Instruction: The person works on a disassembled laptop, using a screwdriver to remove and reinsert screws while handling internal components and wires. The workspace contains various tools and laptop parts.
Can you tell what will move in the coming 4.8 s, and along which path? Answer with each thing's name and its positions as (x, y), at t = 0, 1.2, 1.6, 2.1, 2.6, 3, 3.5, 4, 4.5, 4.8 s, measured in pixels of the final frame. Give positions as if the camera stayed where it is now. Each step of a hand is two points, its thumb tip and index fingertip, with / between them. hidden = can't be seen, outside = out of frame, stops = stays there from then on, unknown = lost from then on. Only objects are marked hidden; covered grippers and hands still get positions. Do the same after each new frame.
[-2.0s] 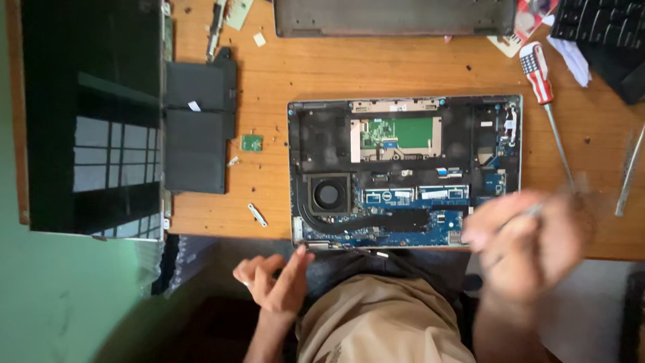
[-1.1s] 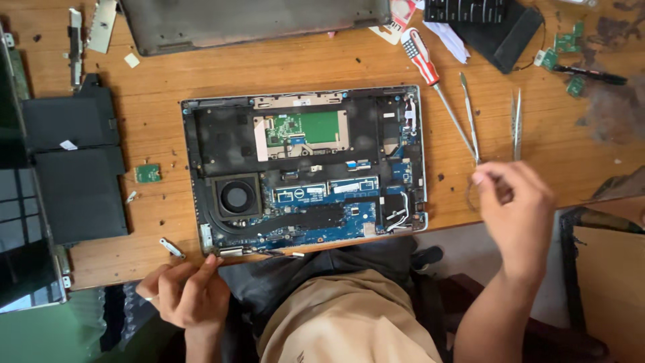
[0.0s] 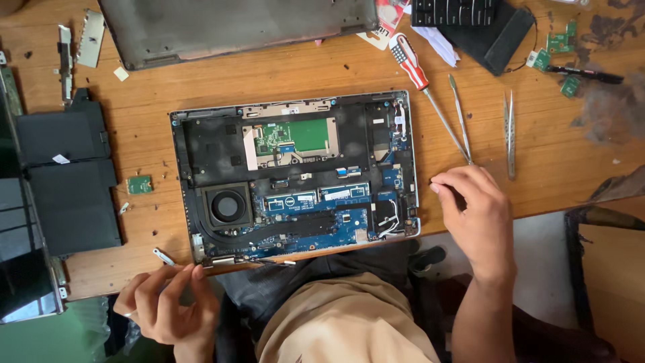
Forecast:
small black screw: (431, 182) hidden (404, 245) (407, 254) hidden hidden hidden hidden hidden hidden
left hand: (196, 264)/(190, 269) (336, 287)/(324, 282) (395, 265)/(392, 249) (405, 266)/(404, 253) (403, 239)/(408, 226) (403, 232)/(405, 217) (407, 237)/(411, 219) (413, 254)/(413, 224) stops
right hand: (434, 183)/(438, 176) (432, 224)/(430, 216) (413, 243)/(414, 240) (408, 248)/(415, 256) (466, 239)/(469, 230) (452, 235)/(452, 230) (449, 234)/(449, 230) (444, 234)/(445, 229) stops

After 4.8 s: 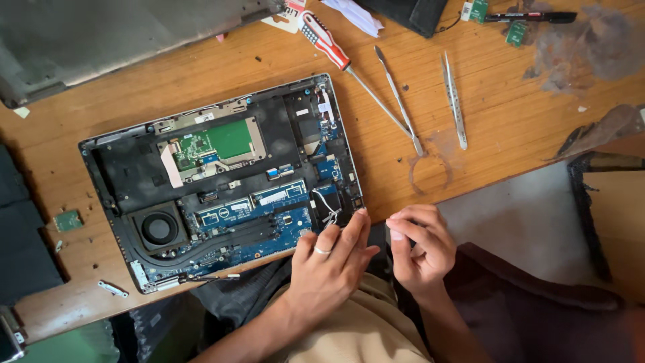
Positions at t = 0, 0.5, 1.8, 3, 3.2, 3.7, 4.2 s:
small black screw: hidden hidden hidden (410, 221) (405, 231) (395, 240) (381, 251)
left hand: (372, 247)/(363, 219) (357, 240)/(359, 220) (353, 248)/(348, 225) (363, 263)/(361, 249) (373, 276)/(373, 262) (358, 266)/(361, 249) (368, 263)/(371, 247)
right hand: (396, 223)/(394, 218) (397, 223)/(395, 217) (382, 217)/(375, 206) (409, 224)/(419, 216) (405, 235)/(412, 224) (396, 243)/(409, 227) (389, 244)/(391, 241)

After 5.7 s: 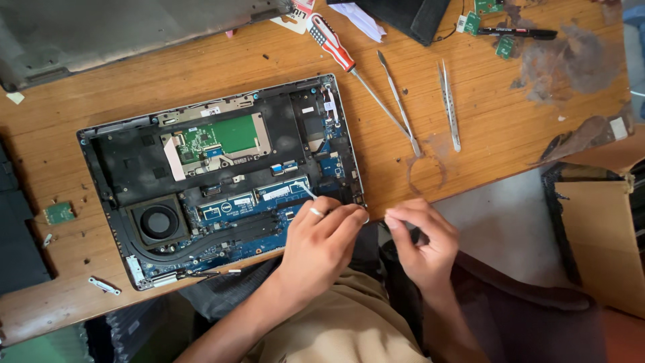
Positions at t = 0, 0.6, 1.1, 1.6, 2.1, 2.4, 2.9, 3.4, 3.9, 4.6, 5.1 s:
left hand: (352, 229)/(364, 212) (348, 234)/(355, 218) (353, 236)/(361, 220) (354, 231)/(361, 218) (359, 218)/(361, 214) (357, 221)/(360, 219) (357, 216)/(358, 217) (351, 219)/(355, 216) (354, 219)/(355, 216) (357, 230)/(362, 213) (347, 244)/(355, 213)
right hand: (390, 216)/(392, 209) (368, 208)/(369, 204) (375, 219)/(370, 219) (371, 217)/(368, 218) (395, 204)/(391, 205) (381, 207)/(380, 204) (375, 211)/(375, 207) (372, 214)/(373, 208) (372, 217)/(373, 210) (373, 212)/(372, 212) (368, 219)/(369, 210)

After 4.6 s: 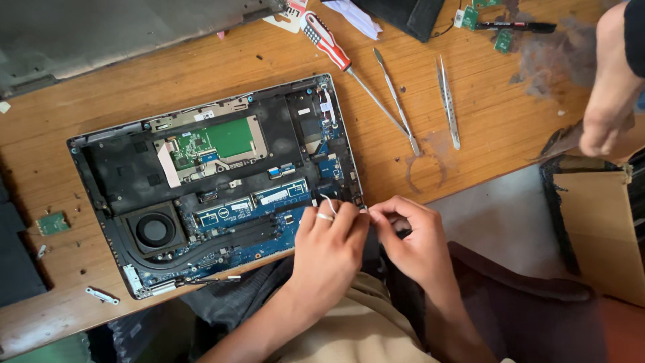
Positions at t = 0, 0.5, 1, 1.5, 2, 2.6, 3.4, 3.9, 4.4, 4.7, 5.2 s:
left hand: (357, 233)/(362, 215) (348, 247)/(355, 216) (347, 248)/(355, 218) (343, 250)/(353, 220) (356, 233)/(361, 208) (358, 233)/(362, 218) (359, 222)/(357, 211) (356, 226)/(356, 207) (352, 230)/(364, 214) (362, 226)/(367, 218) (347, 232)/(357, 210)
right hand: (372, 213)/(371, 213) (368, 220)/(369, 211) (371, 215)/(368, 215) (369, 211)/(376, 215) (386, 207)/(374, 216) (382, 211)/(373, 217) (380, 213)/(373, 217) (372, 224)/(370, 214) (379, 216)/(379, 208) (377, 212)/(377, 210) (374, 214)/(377, 207)

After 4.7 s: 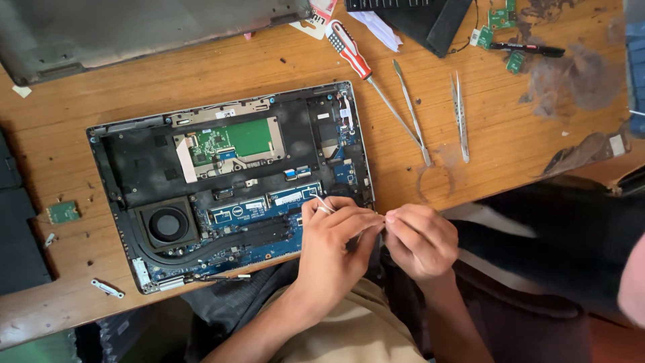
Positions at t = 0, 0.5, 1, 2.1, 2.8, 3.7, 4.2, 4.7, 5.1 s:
left hand: (374, 228)/(381, 220) (359, 234)/(370, 212) (362, 243)/(374, 224) (355, 238)/(368, 218) (367, 238)/(367, 217) (363, 227)/(371, 217) (372, 246)/(372, 212) (358, 246)/(365, 222) (356, 245)/(363, 226)
right hand: (389, 215)/(391, 213) (386, 217)/(390, 210) (384, 227)/(382, 223) (383, 224)/(385, 213) (385, 217)/(388, 207) (379, 216)/(380, 216) (411, 206)/(402, 208) (392, 216)/(391, 209) (404, 198)/(405, 194)

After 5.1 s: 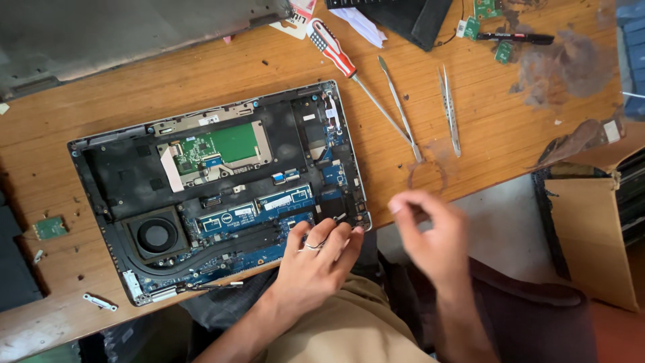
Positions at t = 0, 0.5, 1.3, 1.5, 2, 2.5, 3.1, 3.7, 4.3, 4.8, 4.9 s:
screwdriver with stars-and-stripes handle: (352, 74) (352, 74) (352, 74) (345, 71) (350, 61) (475, 250) (466, 262) (462, 258) (537, 260) (477, 237) (472, 235)
left hand: (349, 249)/(355, 230) (328, 251)/(325, 240) (323, 280)/(323, 275) (316, 284)/(316, 282) (316, 277)/(314, 270) (308, 255)/(314, 252) (305, 254)/(309, 254) (307, 249)/(316, 250) (292, 247)/(307, 247) (299, 256)/(302, 258) (300, 256)/(303, 258)
right hand: (395, 200)/(397, 196) (403, 165)/(405, 165) (358, 91)/(374, 71) (347, 66)/(354, 60) (360, 73)/(364, 68) (428, 248)/(438, 237) (424, 258)/(434, 255) (419, 262)/(427, 244) (478, 256)/(486, 238) (437, 226)/(443, 225) (433, 223)/(440, 222)

